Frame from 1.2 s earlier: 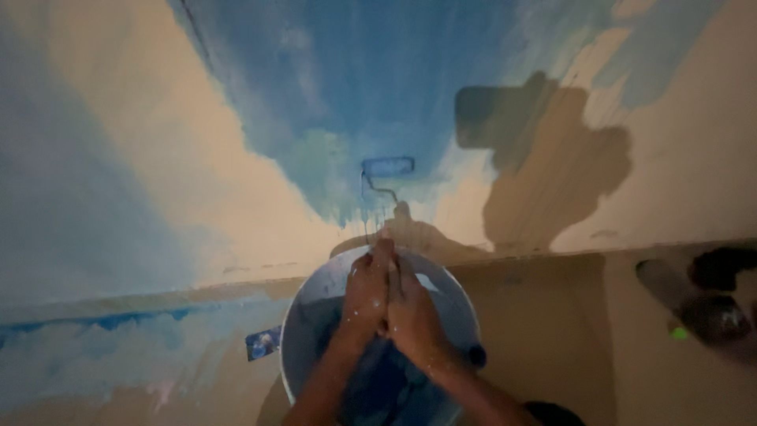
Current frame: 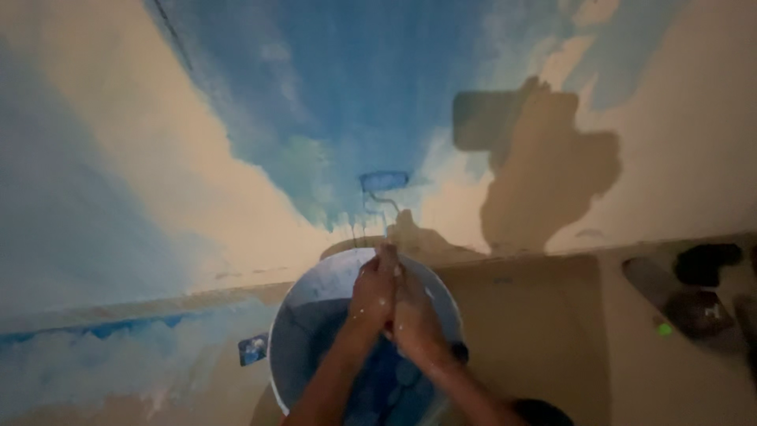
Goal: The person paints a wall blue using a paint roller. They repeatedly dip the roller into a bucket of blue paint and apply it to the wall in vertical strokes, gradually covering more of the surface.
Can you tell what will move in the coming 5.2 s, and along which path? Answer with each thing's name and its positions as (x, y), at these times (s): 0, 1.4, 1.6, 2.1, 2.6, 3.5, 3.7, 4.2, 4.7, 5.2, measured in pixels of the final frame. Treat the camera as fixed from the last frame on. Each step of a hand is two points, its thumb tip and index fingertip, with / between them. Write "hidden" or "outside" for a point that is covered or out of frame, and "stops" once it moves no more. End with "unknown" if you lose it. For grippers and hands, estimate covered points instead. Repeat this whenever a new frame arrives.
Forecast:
small paint roller with red handle: (383, 222) (322, 198) (312, 192) (273, 130) (294, 217) (255, 183) (196, 56) (249, 139) (398, 317) hidden
left hand: (388, 243)/(384, 258) (320, 227)/(343, 258) (310, 223)/(329, 256) (269, 163)/(298, 218) (287, 233)/(313, 266) (253, 192)/(280, 250) (191, 78)/(219, 173) (258, 158)/(298, 211) (327, 338)/(330, 355) (346, 342)/(342, 355)
right hand: (399, 264)/(377, 275) (334, 255)/(328, 247) (323, 244)/(319, 237) (295, 198)/(283, 211) (301, 262)/(307, 259) (267, 217)/(247, 250) (215, 118)/(196, 180) (258, 172)/(268, 200) (421, 321)/(439, 312) (355, 337)/(362, 334)

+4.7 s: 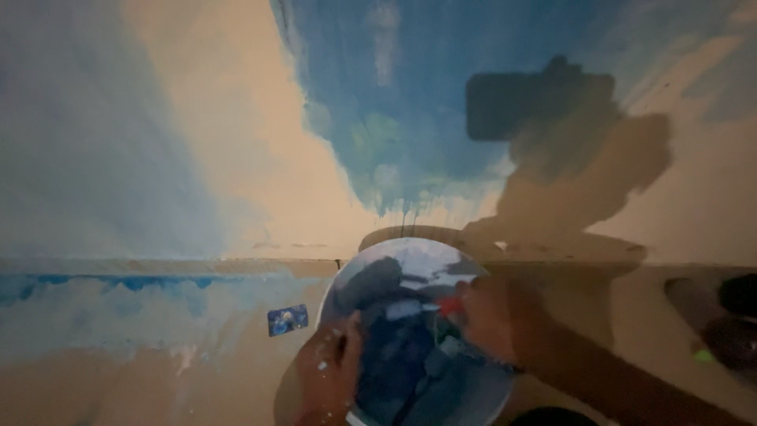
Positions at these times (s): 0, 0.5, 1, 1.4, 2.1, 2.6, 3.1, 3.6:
small paint roller with red handle: (428, 308) hidden hidden hidden hidden (416, 287) (436, 288) (357, 152)
left hand: (357, 320)/(357, 336) (377, 327)/(370, 339) (380, 328)/(373, 341) (384, 332)/(375, 345) (383, 334)/(374, 351) (431, 368)/(426, 370) (438, 330)/(428, 324) (371, 206)/(362, 190)
right hand: (453, 316)/(470, 308) (378, 320)/(385, 318) (386, 331)/(390, 325) (395, 321)/(401, 319) (407, 330)/(408, 328) (469, 313)/(465, 316) (439, 324)/(424, 312) (395, 216)/(371, 203)

